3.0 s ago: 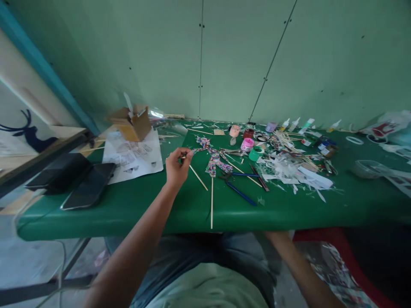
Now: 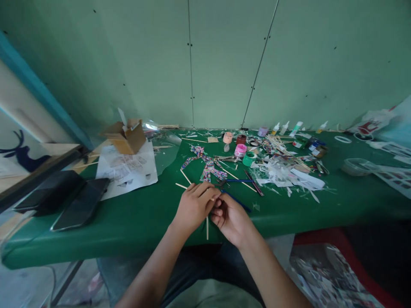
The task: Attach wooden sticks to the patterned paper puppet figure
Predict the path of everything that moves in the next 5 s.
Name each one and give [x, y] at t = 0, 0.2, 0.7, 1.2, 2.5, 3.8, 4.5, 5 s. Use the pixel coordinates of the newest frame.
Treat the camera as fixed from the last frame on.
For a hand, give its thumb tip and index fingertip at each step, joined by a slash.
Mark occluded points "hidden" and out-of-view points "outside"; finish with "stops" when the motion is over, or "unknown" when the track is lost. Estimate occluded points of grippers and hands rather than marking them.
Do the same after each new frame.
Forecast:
thin wooden stick: [186, 188] [191, 184] [190, 153] [188, 165] [190, 165] [190, 158] [188, 155] [178, 175]
blue-handled pliers: [231, 186] [231, 186] [229, 184] [221, 155] [212, 165] [213, 166] [216, 164] [221, 180]
left hand: [214, 196]/[219, 195] [210, 186]/[214, 186] [202, 146]/[202, 151] [197, 149]/[197, 154] [200, 152]/[200, 157] [200, 153]/[202, 153] [195, 150]/[197, 148] [191, 177]/[192, 176]
right hand: [216, 194]/[219, 201] [218, 191]/[217, 192] [227, 191]/[231, 176] [218, 158]/[216, 146] [210, 168]/[206, 161] [210, 169]/[206, 162] [214, 168]/[210, 159] [226, 184]/[216, 172]

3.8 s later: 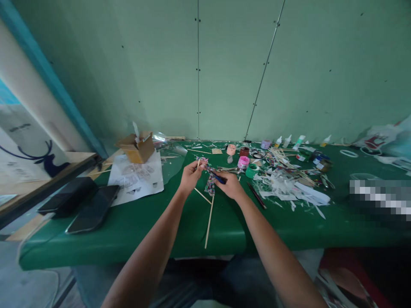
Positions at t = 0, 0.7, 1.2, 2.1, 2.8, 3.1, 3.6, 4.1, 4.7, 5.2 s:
thin wooden stick: [196, 169] [194, 165] [183, 184] [183, 184] [186, 180] [190, 177] [194, 181] [191, 178] [189, 173] [193, 176]
blue-handled pliers: [217, 176] [219, 175] [224, 190] [220, 197] [220, 197] [224, 187] [225, 188] [226, 187] [231, 196] [231, 196]
left hand: [205, 164]/[206, 164] [200, 161]/[202, 160] [196, 186]/[197, 186] [195, 183]/[196, 184] [196, 179]/[198, 180] [200, 177]/[203, 175] [208, 183]/[209, 181] [204, 176]/[203, 177] [197, 170]/[198, 172] [202, 173]/[201, 174]
right hand: [214, 180]/[210, 173] [218, 178]/[214, 170] [229, 195]/[220, 183] [228, 199]/[221, 193] [229, 197]/[221, 192] [227, 191]/[219, 185] [224, 193]/[218, 189] [226, 195]/[228, 181] [241, 302]/[219, 287] unknown

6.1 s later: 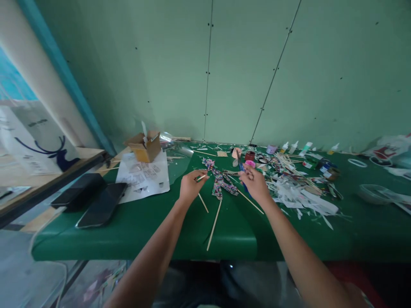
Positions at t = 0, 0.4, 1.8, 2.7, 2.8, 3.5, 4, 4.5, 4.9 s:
thin wooden stick: [198, 179] [205, 182] [210, 176] [207, 175] [203, 173] [199, 171] [200, 173] [202, 168] [204, 172]
blue-handled pliers: [243, 170] [231, 171] [231, 171] [232, 171] [229, 172] [222, 176] stops
left hand: [208, 177]/[207, 178] [210, 179]/[213, 178] [215, 174]/[218, 170] [214, 170]/[214, 169] [212, 168]/[212, 169] [209, 163]/[209, 166] [209, 163]/[209, 166] [205, 164]/[209, 161] [210, 166]/[213, 168]
right hand: [241, 172]/[239, 167] [225, 172]/[228, 162] [221, 173]/[221, 165] [224, 174]/[221, 163] [222, 174]/[222, 162] [220, 181]/[217, 167] stops

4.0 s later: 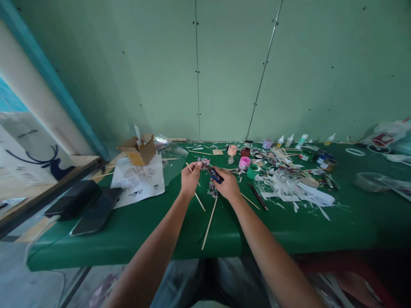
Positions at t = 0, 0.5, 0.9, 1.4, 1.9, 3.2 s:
thin wooden stick: [192, 173] [194, 168] [195, 171] [193, 171] [188, 172] [181, 181]
left hand: [201, 162]/[202, 165] [197, 163]/[201, 160] [201, 166]/[205, 167] [201, 165]/[204, 166] [201, 166]/[204, 164] [196, 173]/[199, 171]

